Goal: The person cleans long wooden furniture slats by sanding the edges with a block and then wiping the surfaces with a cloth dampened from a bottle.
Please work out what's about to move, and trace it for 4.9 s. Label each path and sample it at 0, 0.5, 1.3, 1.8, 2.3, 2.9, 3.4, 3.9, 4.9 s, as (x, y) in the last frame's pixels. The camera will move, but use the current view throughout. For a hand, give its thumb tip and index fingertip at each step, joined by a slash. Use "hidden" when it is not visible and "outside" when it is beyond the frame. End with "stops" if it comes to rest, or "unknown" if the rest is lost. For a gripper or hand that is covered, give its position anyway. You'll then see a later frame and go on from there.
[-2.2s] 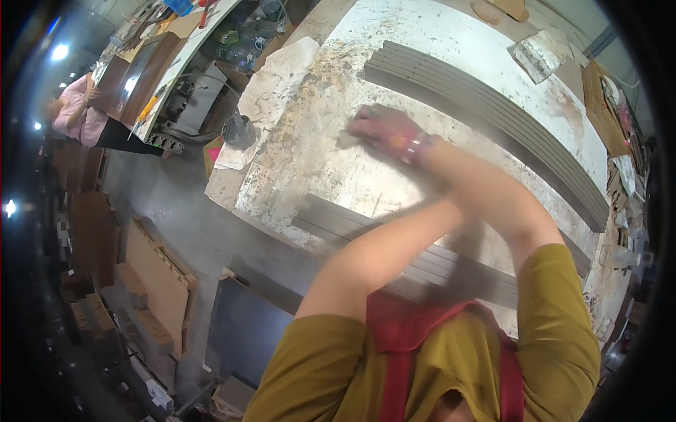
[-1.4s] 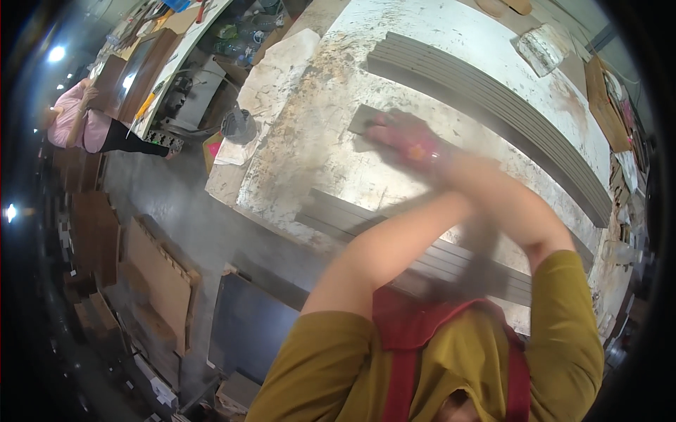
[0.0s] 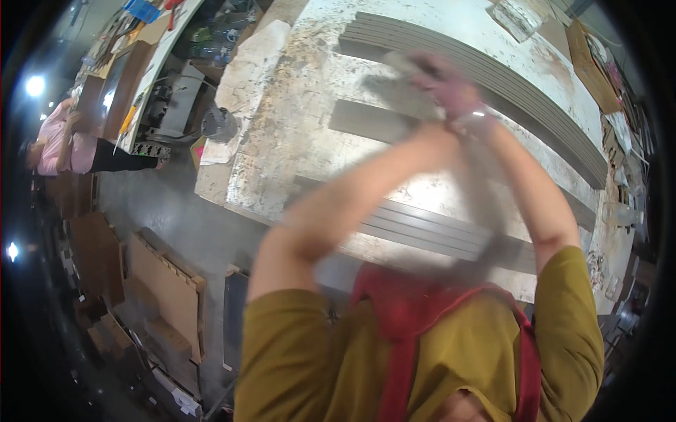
sanding block: (402, 68) (366, 137) (593, 249) (599, 231) (599, 231) (343, 118) (356, 80) (562, 196) (590, 197)
long grey wooden slat: (465, 149) (474, 157) (514, 174) (525, 161) (513, 154) (473, 163) (461, 159) (502, 227) hidden
left hand: (449, 164)/(454, 140) (338, 139)/(356, 103) (505, 191)/(520, 163) (504, 171)/(521, 145) (501, 170)/(516, 149) (492, 187)/(499, 161) (497, 183)/(508, 159) (478, 220)/(476, 212) (492, 141)/(502, 122)
right hand: (412, 79)/(408, 63) (377, 150)/(374, 142) (591, 263)/(596, 249) (600, 236)/(601, 230) (599, 234)/(601, 223) (362, 120)/(357, 115) (380, 80)/(368, 67) (565, 209)/(566, 195) (589, 207)/(589, 202)

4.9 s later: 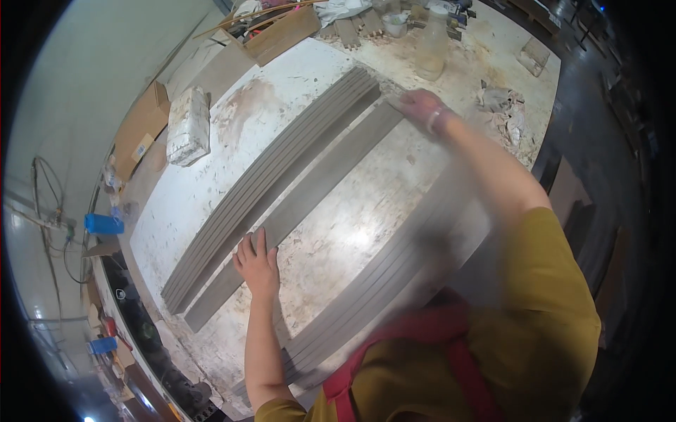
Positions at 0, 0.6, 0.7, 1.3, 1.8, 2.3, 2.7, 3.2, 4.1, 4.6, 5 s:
sanding block: (396, 102) (252, 273) (203, 336) (192, 319) (207, 340) (248, 255) (432, 89) (438, 108) (428, 110) (399, 101) (336, 155)
long grey wooden slat: (290, 212) (287, 259) (280, 273) (277, 279) (263, 276) (274, 257) (301, 225) (303, 220) hidden hidden hidden
long grey wooden slat: hidden hidden hidden hidden hidden hidden hidden hidden (276, 193) (287, 207) (287, 247)
left hand: (273, 249)/(260, 230) (301, 279)/(281, 254) (291, 274)/(274, 258) (288, 271)/(287, 266) (279, 265)/(256, 248) (280, 271)/(260, 253) (303, 248)/(283, 223) (300, 250)/(279, 225) (286, 237)/(264, 214) (275, 241)/(258, 218) (299, 262)/(279, 236)
right hand: (406, 110)/(403, 103) (257, 270)/(243, 262) (209, 332)/(201, 329) (192, 316)/(187, 312) (211, 338)/(209, 334) (255, 251)/(246, 240) (431, 93)/(432, 86) (444, 111)/(439, 105) (433, 114)/(429, 106) (408, 109)/(405, 102) (347, 160)/(337, 146)

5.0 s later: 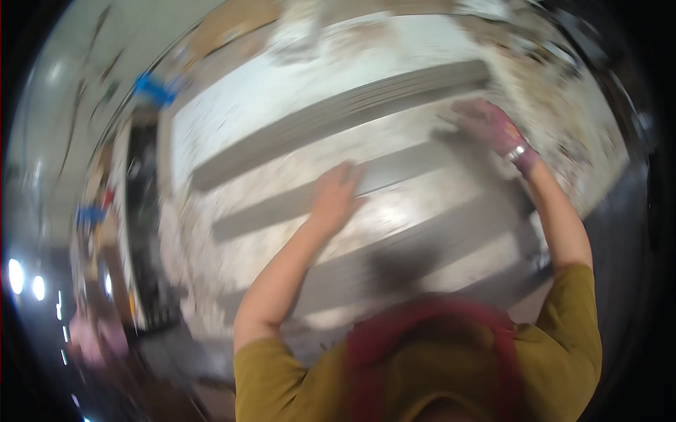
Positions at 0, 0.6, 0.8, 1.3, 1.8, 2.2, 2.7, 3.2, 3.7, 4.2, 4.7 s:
sanding block: (452, 116) (213, 243) (204, 205) (198, 226) (213, 208) (477, 119) (496, 99) (530, 128) (521, 132) (495, 86) (497, 104)
long grey wooden slat: (357, 179) (320, 201) (319, 194) (313, 183) (315, 186) (354, 165) (378, 162) (391, 172) hidden hidden hidden
long grey wooden slat: hidden hidden hidden hidden hidden hidden hidden hidden hidden (364, 139) (362, 160)
left hand: (360, 198)/(356, 165) (344, 197)/(336, 179) (344, 187)/(339, 175) (315, 161)/(312, 149) (325, 169)/(317, 152) (340, 183)/(328, 156) (367, 187)/(357, 155) (371, 195)/(366, 169) (363, 161)/(358, 129) (347, 163)/(342, 134) (358, 181)/(354, 150)
right hand: (461, 125)/(454, 110) (218, 243)/(217, 243) (211, 209)/(209, 208) (203, 224)/(195, 219) (218, 206)/(214, 202) (483, 126)/(481, 115) (501, 110)/(500, 104) (538, 135)/(536, 124) (527, 139)/(524, 131) (499, 95)/(499, 90) (499, 114)/(497, 103)

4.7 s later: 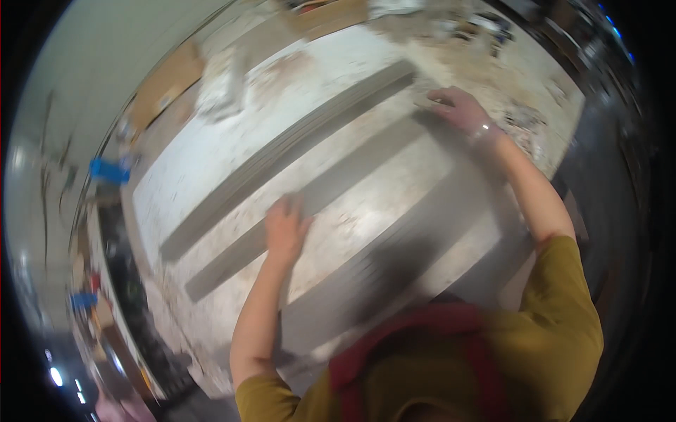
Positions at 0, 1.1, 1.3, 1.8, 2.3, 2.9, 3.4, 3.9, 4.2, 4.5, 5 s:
sanding block: (427, 102) (169, 283) (182, 310) (201, 265) (454, 96) (455, 102) (414, 144) (420, 80) (444, 116) (368, 156) (201, 306)
long grey wooden slat: (307, 200) (258, 239) (263, 235) (275, 220) (314, 201) (327, 207) hidden hidden hidden hidden hidden
long grey wooden slat: hidden hidden hidden hidden hidden hidden hidden (301, 172) (300, 176) (298, 214) (280, 235)
left hand: (309, 220)/(297, 193) (270, 214)/(261, 205) (270, 214)/(264, 205) (278, 224)/(266, 210) (313, 226)/(294, 200) (313, 239)/(304, 217) (290, 187)/(270, 160) (286, 203)/(272, 178) (288, 202)/(273, 178) (305, 231)/(290, 204) (303, 228)/(293, 211)
right hand: (431, 112)/(427, 101) (170, 278)/(164, 279) (186, 306)/(184, 306) (209, 256)/(201, 250) (453, 98)/(452, 91) (462, 111)/(455, 100) (426, 149)/(420, 138) (427, 86)/(427, 81) (450, 112)/(447, 104) (368, 159)/(355, 148) (202, 300)/(200, 303)

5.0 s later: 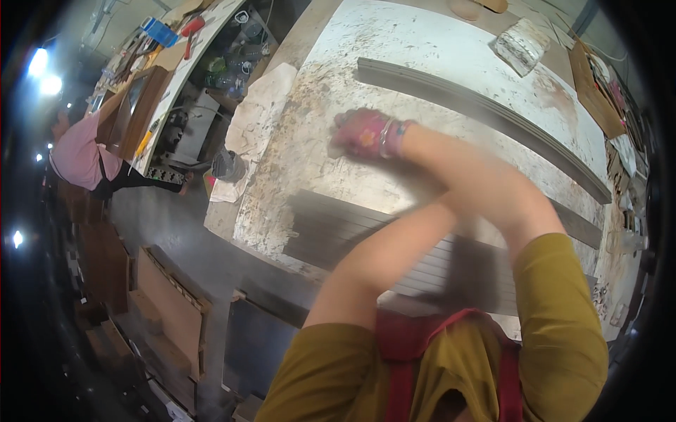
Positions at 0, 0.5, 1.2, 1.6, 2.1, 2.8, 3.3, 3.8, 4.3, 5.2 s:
sanding block: (337, 147) (351, 95) (436, 139) (604, 233) (603, 245) (592, 246) (607, 210) (611, 226) (385, 102) (374, 117)
long grey wooden slat: (468, 180) (461, 178) (489, 181) (524, 189) (530, 192) hidden hidden hidden hidden hidden
long grey wooden slat: hidden hidden hidden hidden hidden (528, 138) (532, 159) (524, 163) (486, 153) (465, 183)
long grey wooden slat: hidden hidden hidden hidden hidden (481, 112) (476, 147) (474, 153) stops
left hand: (494, 199)/(497, 180) (494, 175)/(496, 163) (474, 196)/(483, 171) (513, 205)/(524, 175) (519, 203)/(525, 180) (519, 142)/(521, 118) (517, 172)/(525, 137) (519, 181)/(527, 149) (497, 164)/(500, 139) (485, 217)/(498, 184)
right hand: (348, 143)/(340, 143) (368, 95)/(355, 86) (453, 145)/(447, 129) (605, 234)/(604, 230) (606, 250)/(606, 243) (593, 258)/(593, 248) (608, 218)/(607, 213) (608, 226)/(609, 217) (400, 107)/(390, 102) (398, 115)/(387, 102)

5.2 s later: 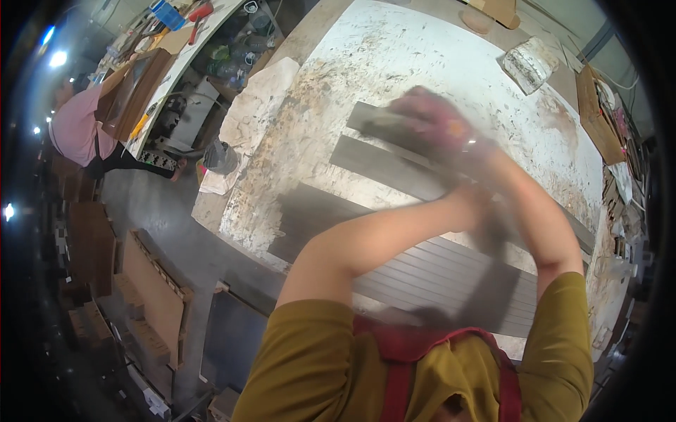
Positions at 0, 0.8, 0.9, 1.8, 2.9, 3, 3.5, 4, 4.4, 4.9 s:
sanding block: (380, 122) (590, 237) (597, 248) (595, 287) (489, 153) (409, 123) (403, 65) (331, 156) (474, 164) (587, 271)
long grey wooden slat: (463, 198) (498, 217) (501, 221) (514, 263) hidden hidden hidden hidden hidden hidden
long grey wooden slat: (474, 162) (474, 162) (474, 162) (474, 162) (473, 168) (479, 172) (476, 176) (456, 205) (458, 207) (471, 202)
left hand: (478, 235)/(495, 204) (473, 228)/(494, 204) (478, 231)/(499, 208) (496, 241)/(492, 234) (461, 173)/(466, 146) (471, 171)/(475, 148) (484, 184)/(489, 168) (478, 221)/(485, 196) (460, 214)/(476, 186) (487, 228)/(505, 200)
right hand: (405, 124)/(395, 109) (581, 238)/(584, 227) (594, 254)/(597, 246) (595, 295)/(596, 287) (499, 161)/(494, 144) (422, 129)/(413, 116) (414, 69)/(402, 62) (342, 149)/(337, 146) (487, 170)/(484, 153) (587, 276)/(588, 270)

